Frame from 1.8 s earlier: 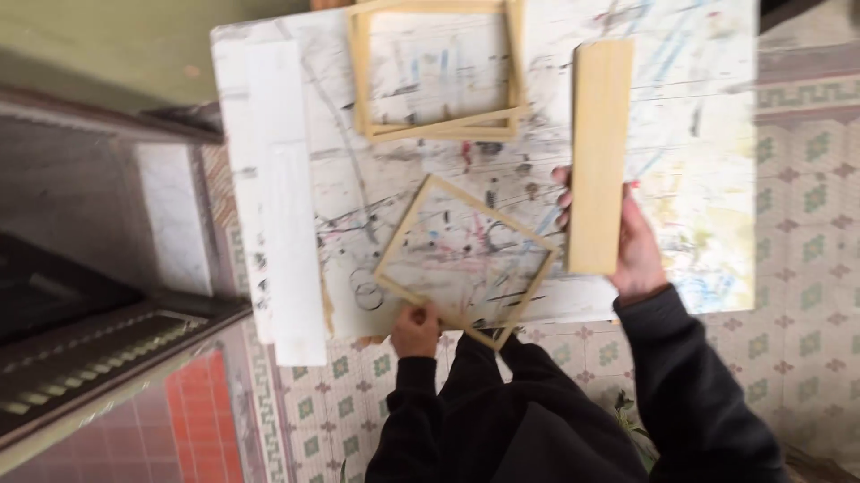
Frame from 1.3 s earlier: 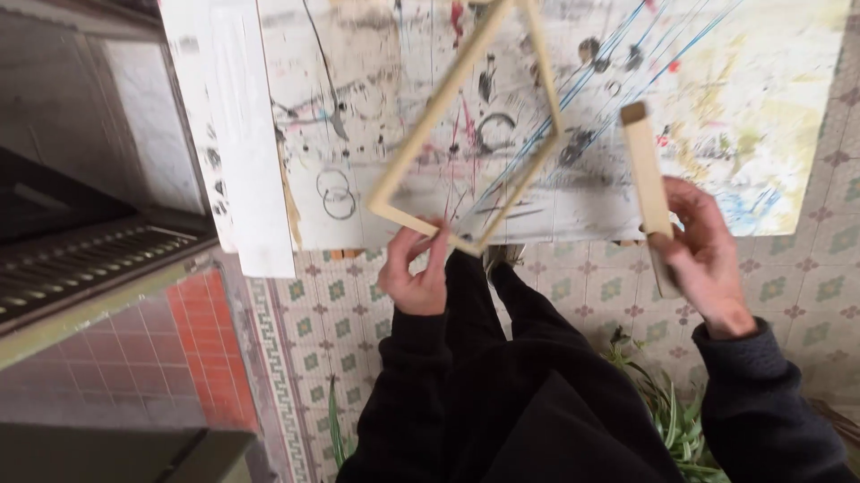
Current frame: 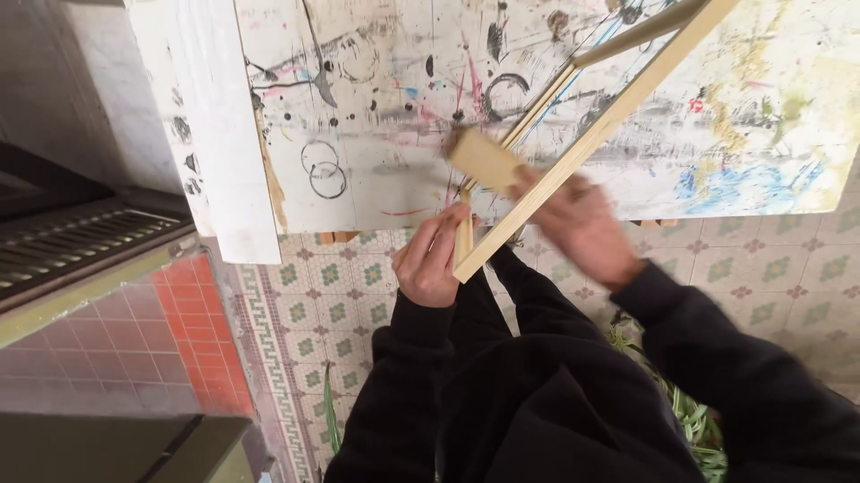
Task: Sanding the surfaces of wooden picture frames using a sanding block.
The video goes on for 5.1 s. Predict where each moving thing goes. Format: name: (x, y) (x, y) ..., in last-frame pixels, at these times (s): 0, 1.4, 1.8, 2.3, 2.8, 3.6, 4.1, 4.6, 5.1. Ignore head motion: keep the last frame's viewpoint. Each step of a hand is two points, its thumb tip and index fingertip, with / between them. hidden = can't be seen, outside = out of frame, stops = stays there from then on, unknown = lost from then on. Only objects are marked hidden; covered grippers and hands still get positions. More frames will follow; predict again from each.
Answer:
light wooden picture frame: (578, 121) (589, 120) (582, 115) (588, 130) (576, 128) (580, 134) (562, 131) (570, 121) (461, 81)
wooden sanding block: (517, 181) (569, 119) (525, 151) (597, 144) (548, 145) (594, 112) (584, 158) (563, 132) (603, 112)
left hand: (469, 222)/(461, 203) (479, 225)/(469, 209) (478, 226)/(471, 204) (485, 225)/(480, 208) (490, 230)/(479, 212) (482, 233)/(478, 212) (483, 228)/(479, 211) (482, 226)/(474, 209) (431, 192)/(425, 181)
right hand: (533, 220)/(516, 185) (576, 172)/(563, 138) (605, 183)/(585, 153) (603, 174)/(575, 154) (558, 166)/(545, 136) (599, 157)/(573, 129) (598, 187)/(565, 162) (578, 147)/(560, 119) (584, 155)/(566, 120)

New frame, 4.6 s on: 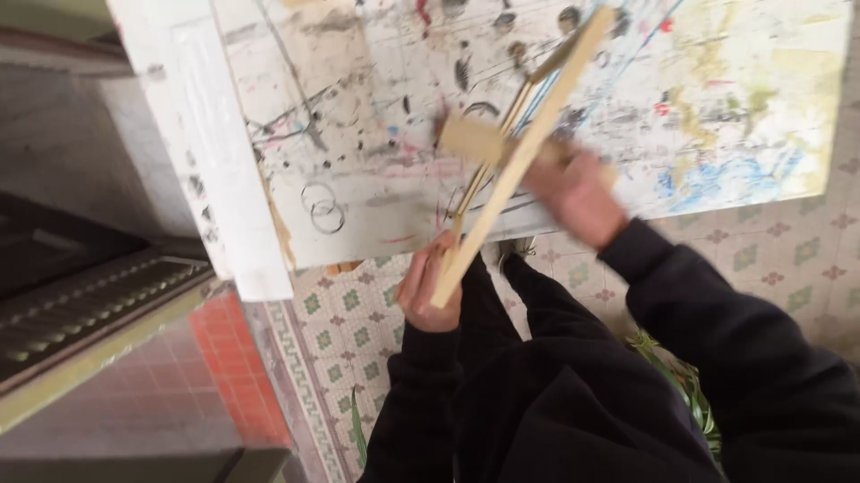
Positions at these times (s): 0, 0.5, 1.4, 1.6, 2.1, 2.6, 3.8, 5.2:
light wooden picture frame: (517, 152) (419, 128) (401, 114) (397, 117) (407, 108) (395, 123) (408, 111) (401, 117)
wooden sanding block: (524, 157) (558, 136) (548, 158) (518, 163) (559, 122) (512, 192) (499, 173) (489, 194)
left hand: (452, 252)/(442, 238) (404, 226)/(398, 216) (387, 214)/(382, 205) (386, 213)/(383, 206) (388, 214)/(383, 205) (387, 216)/(379, 206) (395, 211)/(387, 200) (395, 210)/(388, 200)
right hand: (540, 169)/(520, 146) (546, 176)/(527, 146) (536, 185)/(518, 167) (523, 178)/(509, 154) (559, 153)/(535, 132) (521, 205)/(488, 193) (532, 200)/(507, 172) (521, 211)/(499, 199)

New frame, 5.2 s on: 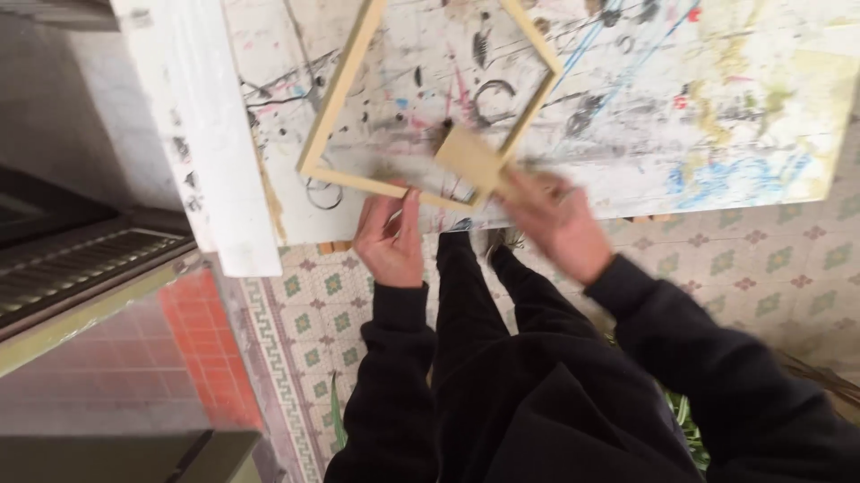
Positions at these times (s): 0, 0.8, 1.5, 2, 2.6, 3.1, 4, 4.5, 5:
light wooden picture frame: (430, 91) (429, 91) (450, 94) (445, 91) (467, 81) outside (565, 242) outside (572, 164)
wooden sanding block: (508, 182) (541, 174) (600, 110) (575, 138) (564, 164) (806, 245) (798, 289) (732, 252) (669, 224)
left hand: (415, 192)/(408, 180) (416, 198)/(407, 187) (422, 201)/(414, 188) (427, 202)/(422, 191) (441, 202)/(437, 190) (500, 416)/(496, 407) outside (764, 204)/(774, 152) (498, 259)/(493, 244)
right hand: (540, 202)/(519, 188) (545, 197)/(536, 179) (581, 145)/(566, 129) (584, 161)/(554, 144) (574, 194)/(553, 168) (791, 295)/(819, 259) (780, 335)/(806, 295) (718, 302)/(730, 261) (662, 262)/(664, 213)

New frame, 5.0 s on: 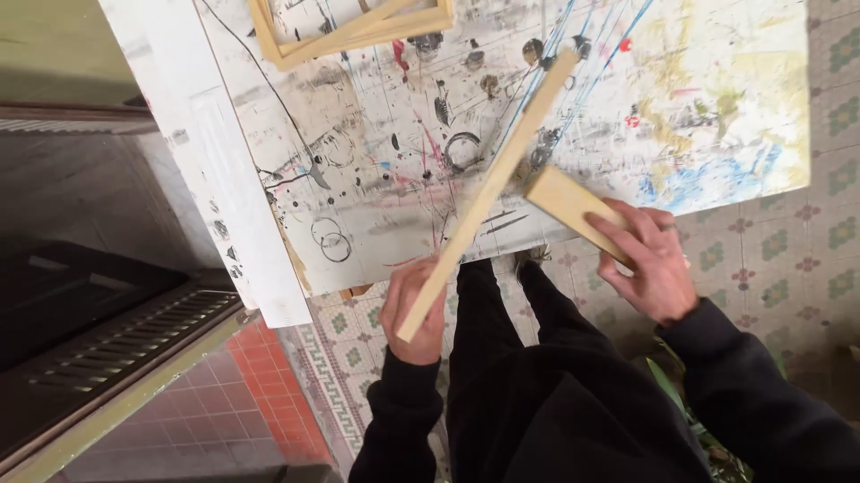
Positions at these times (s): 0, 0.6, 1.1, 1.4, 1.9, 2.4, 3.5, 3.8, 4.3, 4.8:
light wooden picture frame: (489, 195) (486, 223) (511, 238) (493, 234) (481, 235) stops
wooden sanding block: (601, 225) (518, 174) (521, 171) (526, 170) (518, 168) (515, 173) (518, 168) (521, 175) (525, 168) (530, 165)
left hand: (445, 279)/(436, 269) (426, 253)/(432, 222) (475, 200)/(473, 176) (471, 205)/(474, 178) (470, 204)/(474, 174) (467, 207)/(471, 177) stops
right hand: (606, 259)/(590, 218) (505, 216)/(498, 173) (514, 199)/(492, 167) (520, 201)/(498, 164) (516, 194)/(490, 166) (518, 195)/(489, 173) (512, 194)/(490, 162) (524, 197)/(494, 170) (524, 196)/(497, 165) (525, 193)/(502, 163)

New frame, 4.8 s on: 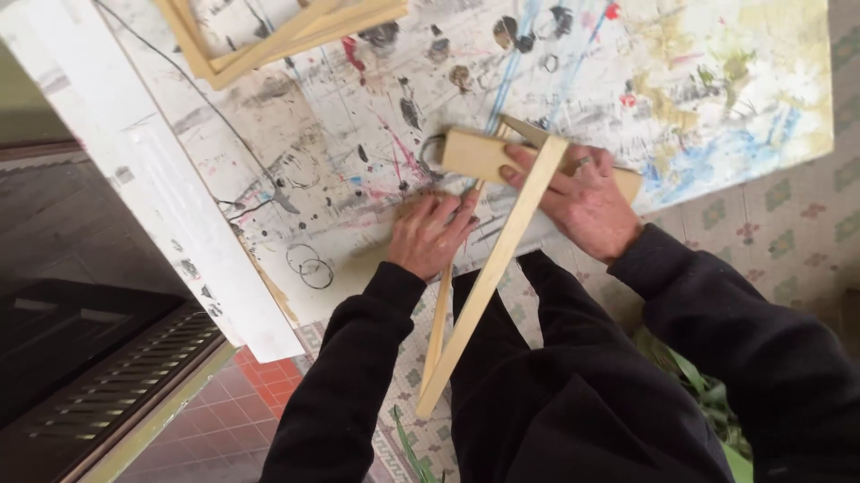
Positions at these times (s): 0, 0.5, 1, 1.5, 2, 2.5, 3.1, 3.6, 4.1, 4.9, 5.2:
light wooden picture frame: (486, 255) (490, 253) (506, 237) (509, 237) (509, 224) (500, 236) (498, 236) (500, 235) (489, 226) (385, 258) (315, 219)
wooden sanding block: (540, 168) (539, 160) (534, 165) (514, 211) (535, 166) (547, 181) (542, 163) (547, 189) (520, 232) (664, 270) (666, 274)
left hand: (473, 219)/(474, 192) (460, 231)/(459, 198) (456, 266)/(446, 253) (455, 266)/(448, 253) (457, 266)/(449, 252) (454, 261)/(445, 247) (456, 264)/(448, 252) (453, 261)/(443, 248) (452, 265)/(443, 250) outside (381, 459)/(388, 439)
right hand: (536, 200)/(507, 169) (531, 192)/(504, 153) (524, 196)/(499, 164) (502, 228)/(479, 212) (523, 186)/(510, 160) (536, 203)/(516, 183) (527, 194)/(512, 159) (534, 199)/(517, 188) (527, 262)/(499, 242) (673, 311)/(677, 276) (668, 310)/(667, 271)

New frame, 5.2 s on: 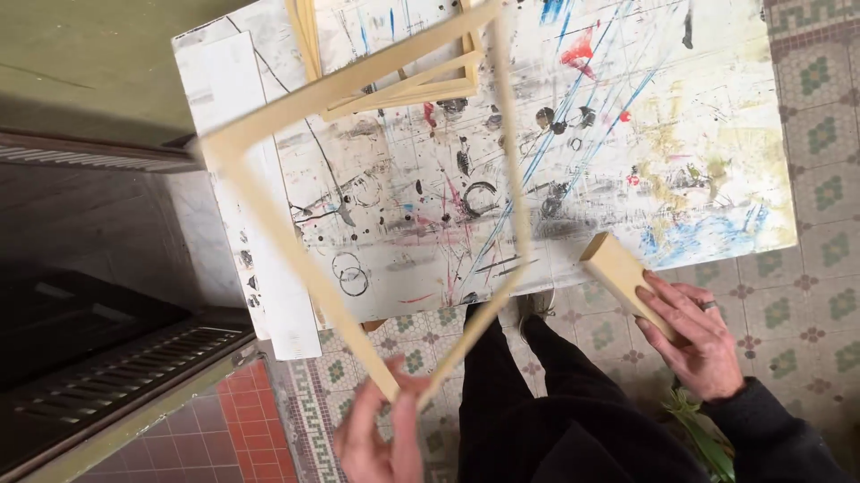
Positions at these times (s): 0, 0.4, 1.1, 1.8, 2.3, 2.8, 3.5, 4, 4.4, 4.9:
light wooden picture frame: (390, 195) (546, 173) (559, 180) (554, 175) (546, 184) (547, 181) (552, 179) (547, 179) (554, 175) (546, 176)
wooden sanding block: (641, 293) (557, 247) (515, 221) (508, 218) (523, 221) (510, 246) (521, 217) (526, 233) (531, 200) (514, 239)
left hand: (403, 391)/(409, 379) (479, 267)/(469, 235) (466, 255)/(460, 243) (461, 261)/(462, 245) stops
right hand: (643, 324)/(642, 288) (551, 272)/(540, 242) (513, 249)/(501, 222) (509, 248)/(498, 225) (523, 246)/(502, 226) (522, 261)/(505, 235) (518, 251)/(504, 228) (527, 255)/(513, 233) (523, 234)/(511, 216) (535, 256)/(516, 231)

